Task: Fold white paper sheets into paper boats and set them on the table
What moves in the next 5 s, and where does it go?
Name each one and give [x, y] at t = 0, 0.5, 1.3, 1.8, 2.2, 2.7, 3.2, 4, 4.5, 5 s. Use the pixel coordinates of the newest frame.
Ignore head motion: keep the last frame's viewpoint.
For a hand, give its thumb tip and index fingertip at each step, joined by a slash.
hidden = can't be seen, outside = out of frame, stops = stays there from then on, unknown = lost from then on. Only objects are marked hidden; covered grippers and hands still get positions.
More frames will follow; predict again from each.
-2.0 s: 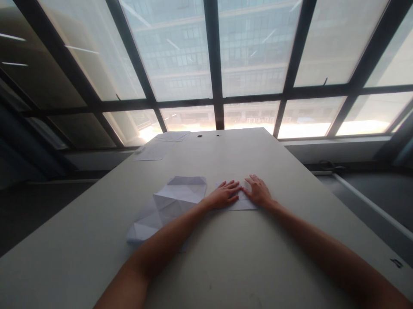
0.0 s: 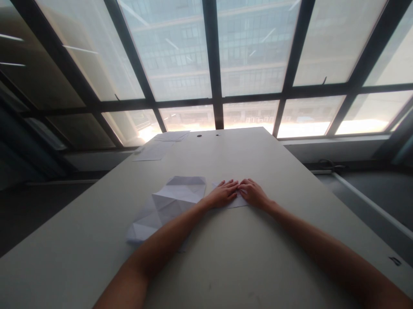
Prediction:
white paper sheet folded into a boat: [238, 197] [239, 196] [235, 194] [232, 191] [236, 194] [235, 193] [236, 192] [238, 194] [238, 195] [240, 198]
left hand: [237, 195]/[243, 185] [240, 199]/[241, 183] [231, 189]/[236, 182] [226, 183]/[224, 170] [232, 193]/[242, 187] [230, 186]/[235, 178] [227, 189]/[236, 181] [237, 194]/[243, 186] stops
right hand: [240, 191]/[236, 190] [240, 191]/[236, 188] [238, 193]/[235, 183] [240, 191]/[238, 182] [240, 190]/[239, 182] [240, 190]/[238, 181] [240, 190]/[239, 181] [240, 190]/[238, 181] [241, 190]/[238, 183] [241, 189]/[240, 194]

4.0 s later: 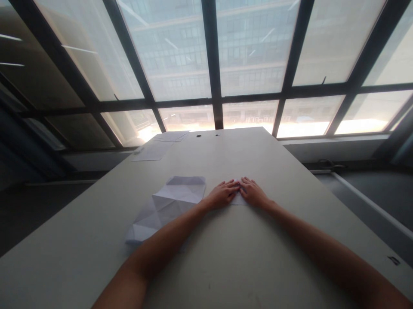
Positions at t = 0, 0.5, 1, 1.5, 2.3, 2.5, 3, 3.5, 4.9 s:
left hand: [236, 194]/[243, 186] [236, 195]/[243, 186] [236, 193]/[240, 186] [238, 195]/[243, 187] [229, 187]/[229, 178] [225, 185]/[227, 176] [238, 194]/[241, 187] stops
right hand: [240, 190]/[238, 181] [241, 190]/[238, 183] [240, 189]/[240, 194] [244, 186]/[243, 179] [240, 191]/[236, 182] [240, 191]/[236, 182] [242, 188]/[241, 180] [242, 184]/[243, 178] [245, 189]/[238, 187]

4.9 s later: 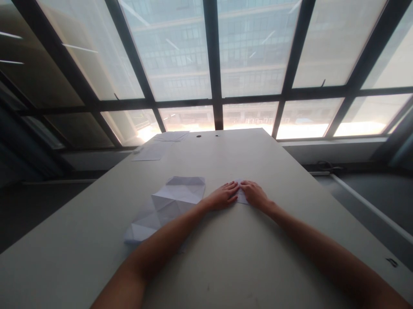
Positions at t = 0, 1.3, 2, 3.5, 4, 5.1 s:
white paper sheet folded into a boat: [240, 193] [236, 197] [235, 197] [232, 195] [235, 192] [240, 190]
left hand: [237, 198]/[242, 186] [235, 191]/[239, 189] [234, 192]/[239, 184] [229, 188]/[231, 179] [227, 190]/[235, 181] [240, 197]/[242, 186]

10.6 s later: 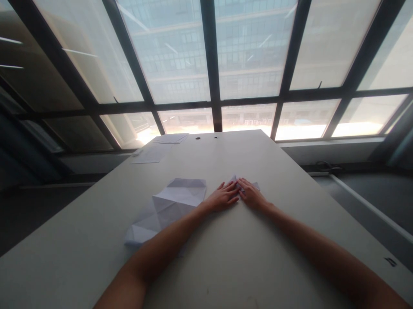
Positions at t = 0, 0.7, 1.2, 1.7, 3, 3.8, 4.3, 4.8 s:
left hand: [238, 200]/[243, 188] [237, 195]/[240, 184] [237, 196]/[237, 185] [237, 195]/[238, 184] [236, 196]/[238, 184] [234, 191]/[237, 188] [225, 187]/[235, 184] [238, 196]/[238, 183]
right hand: [240, 192]/[236, 180] [237, 193]/[236, 183] [241, 189]/[245, 181] [239, 192]/[235, 183] [239, 195]/[235, 184] [239, 192]/[236, 188] [246, 187]/[237, 182] [236, 193]/[235, 184]

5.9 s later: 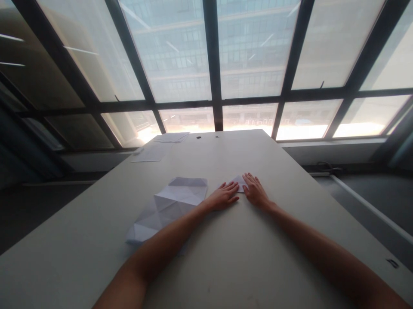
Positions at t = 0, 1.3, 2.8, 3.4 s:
left hand: [239, 199]/[241, 187] [232, 191]/[234, 179] [227, 184]/[226, 184] [228, 186]/[231, 185]

